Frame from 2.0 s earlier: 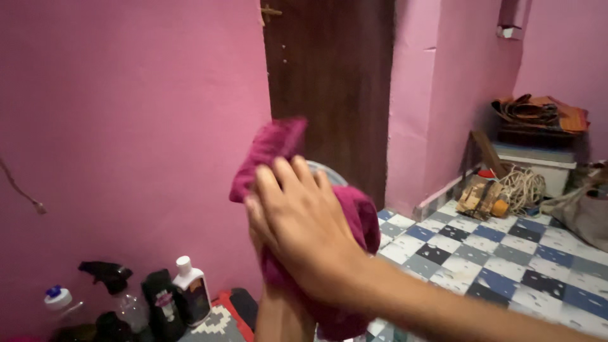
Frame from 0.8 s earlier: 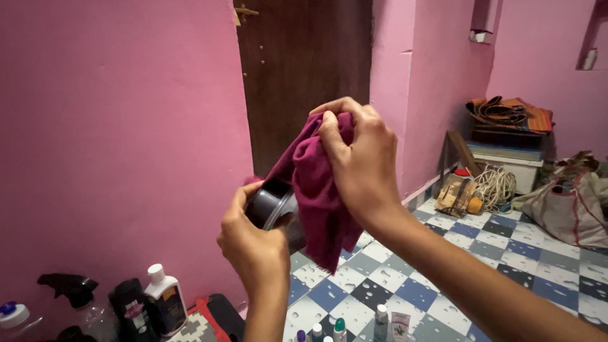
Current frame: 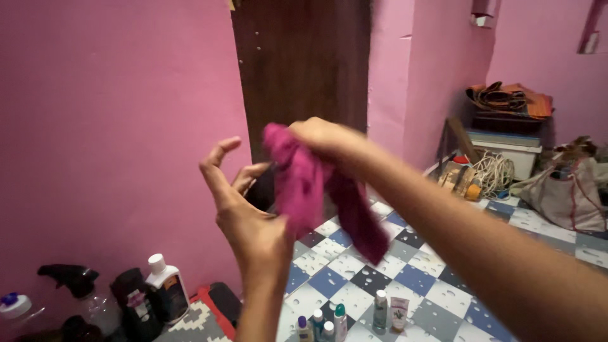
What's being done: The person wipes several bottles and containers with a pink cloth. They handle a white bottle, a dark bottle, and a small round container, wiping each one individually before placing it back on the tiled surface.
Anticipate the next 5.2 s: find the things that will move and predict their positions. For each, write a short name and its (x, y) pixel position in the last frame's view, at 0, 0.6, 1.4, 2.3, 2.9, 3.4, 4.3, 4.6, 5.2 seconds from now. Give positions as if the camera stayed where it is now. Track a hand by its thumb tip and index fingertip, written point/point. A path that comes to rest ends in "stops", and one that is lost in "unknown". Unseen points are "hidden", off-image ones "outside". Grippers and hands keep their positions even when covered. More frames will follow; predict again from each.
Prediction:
magenta cloth: (313, 185) (293, 207) (340, 161) (298, 206) (299, 195) (326, 175) (316, 179) (294, 191) (271, 189)
round black container with clear lid: (266, 190) (259, 197) (281, 181) hidden hidden (270, 183) hidden hidden (268, 153)
left hand: (303, 175)/(234, 134) (302, 177)/(234, 153) (299, 178)/(237, 149) (298, 172)/(282, 161) (288, 163)/(281, 160) (313, 172)/(282, 161) (303, 165)/(291, 159) (294, 164)/(290, 165) (215, 176)/(256, 149)
right hand: (280, 141)/(292, 159) (282, 137)/(295, 158) (295, 143)/(300, 151) (299, 132)/(316, 150) (294, 117)/(309, 141) (306, 121)/(313, 135) (311, 113)/(316, 134) (316, 142)/(328, 155) (295, 144)/(302, 152)

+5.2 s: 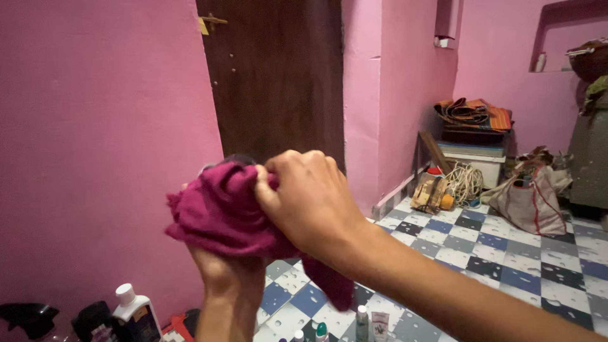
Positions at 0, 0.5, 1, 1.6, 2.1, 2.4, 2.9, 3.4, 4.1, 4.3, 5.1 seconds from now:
magenta cloth: (242, 217) (235, 224) (239, 224) (275, 195) (257, 245) (278, 217) (278, 210) (248, 258) (279, 229) (244, 257) (270, 277)
round black container with clear lid: (239, 181) hidden hidden (261, 229) (255, 229) (252, 229) (261, 230) (236, 220) (234, 222) (215, 225) (212, 226)
left hand: (184, 207)/(227, 176) (187, 209)/(240, 170) (205, 220)/(252, 195) (210, 204)/(250, 183) (216, 214)/(255, 186) (208, 219)/(244, 195) (210, 212)/(253, 183) (195, 226)/(233, 196) (189, 215)/(217, 204) (175, 225)/(202, 220) (212, 213)/(246, 199)
right hand: (264, 171)/(272, 178) (229, 183)/(231, 159) (246, 204)/(240, 169) (263, 152)/(270, 163) (225, 181)/(234, 195) (268, 162)/(271, 173) (251, 147)/(263, 167) (252, 223)/(267, 220) (248, 164)/(258, 183) (256, 205)/(255, 210) (230, 188)/(233, 193)

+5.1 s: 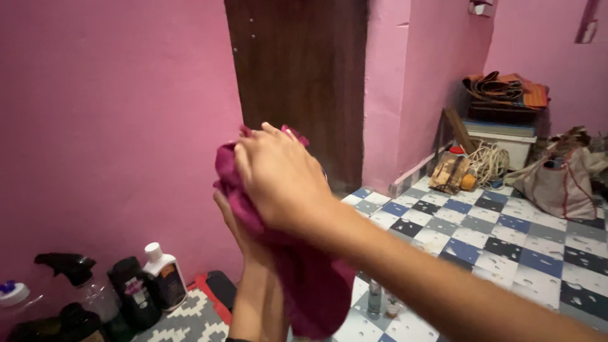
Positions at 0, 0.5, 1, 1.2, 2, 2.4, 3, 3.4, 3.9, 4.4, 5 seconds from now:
magenta cloth: (285, 242) (274, 234) (301, 162) (316, 205) (334, 224) (346, 189) (333, 227) (354, 232) (351, 238) (339, 221) (281, 152)
round black container with clear lid: (226, 188) (224, 188) (265, 169) (273, 176) (267, 166) (281, 149) (275, 158) (271, 164) (266, 172) (269, 156) (244, 164)
left hand: (226, 173)/(261, 161) (174, 189)/(208, 170) (289, 169)/(279, 171) (291, 165)/(278, 151) (293, 163)/(268, 143) (301, 160)/(278, 142) (298, 155)/(273, 138) (296, 157)/(268, 132) (293, 165)/(273, 147) (302, 157)/(269, 138) (236, 143)/(248, 138)
right hand: (245, 147)/(249, 154) (281, 185)/(284, 193) (289, 89)/(287, 92) (260, 109)/(268, 117) (273, 104)/(283, 126) (275, 107)/(287, 115) (258, 123)/(281, 145) (289, 124)/(298, 124) (283, 144)/(296, 138) (285, 112)/(301, 108) (268, 157)/(260, 114)

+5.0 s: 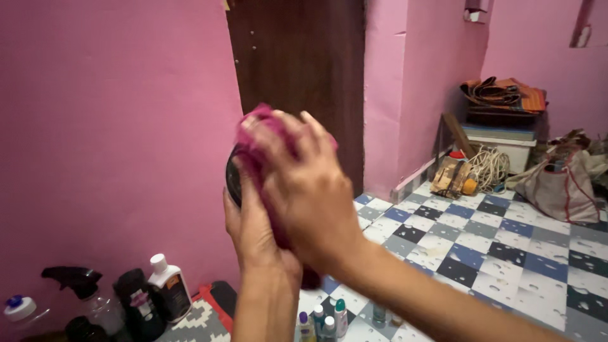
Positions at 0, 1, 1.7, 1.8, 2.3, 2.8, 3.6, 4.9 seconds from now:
magenta cloth: (280, 166) (204, 233) (291, 210) (318, 218) (314, 252) (316, 271) (246, 262) outside
round black container with clear lid: (245, 179) (249, 179) (256, 208) (264, 198) (251, 205) (242, 210) (172, 225) outside
left hand: (237, 159)/(249, 153) (201, 194)/(238, 175) (214, 185)/(256, 163) (217, 186)/(255, 161) (242, 191)/(272, 166) (188, 205)/(217, 183) (132, 232)/(169, 196) (142, 338)/(131, 339)
right hand: (268, 172)/(260, 131) (206, 203)/(207, 181) (247, 135)/(232, 116) (277, 121)/(272, 113) (249, 167)/(239, 145) (307, 206)/(301, 201) (213, 191)/(212, 186) outside/(196, 322)

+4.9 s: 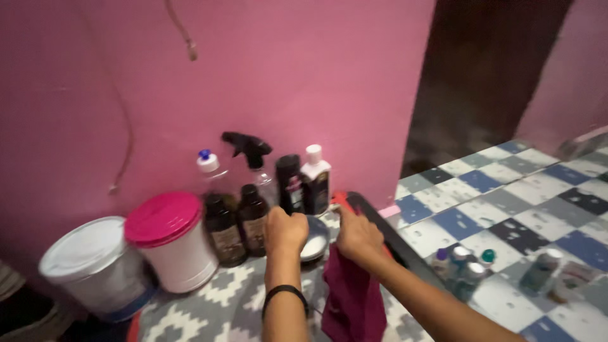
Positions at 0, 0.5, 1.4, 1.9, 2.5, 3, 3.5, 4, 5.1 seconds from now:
magenta cloth: (353, 294) outside outside outside outside outside outside outside outside
round black container with clear lid: (309, 241) (333, 218) stops
left hand: (294, 213)/(283, 211) (562, 112)/(539, 73) outside outside outside outside outside outside outside
right hand: (342, 237)/(337, 216) (592, 103)/(596, 110) outside outside outside outside outside outside outside

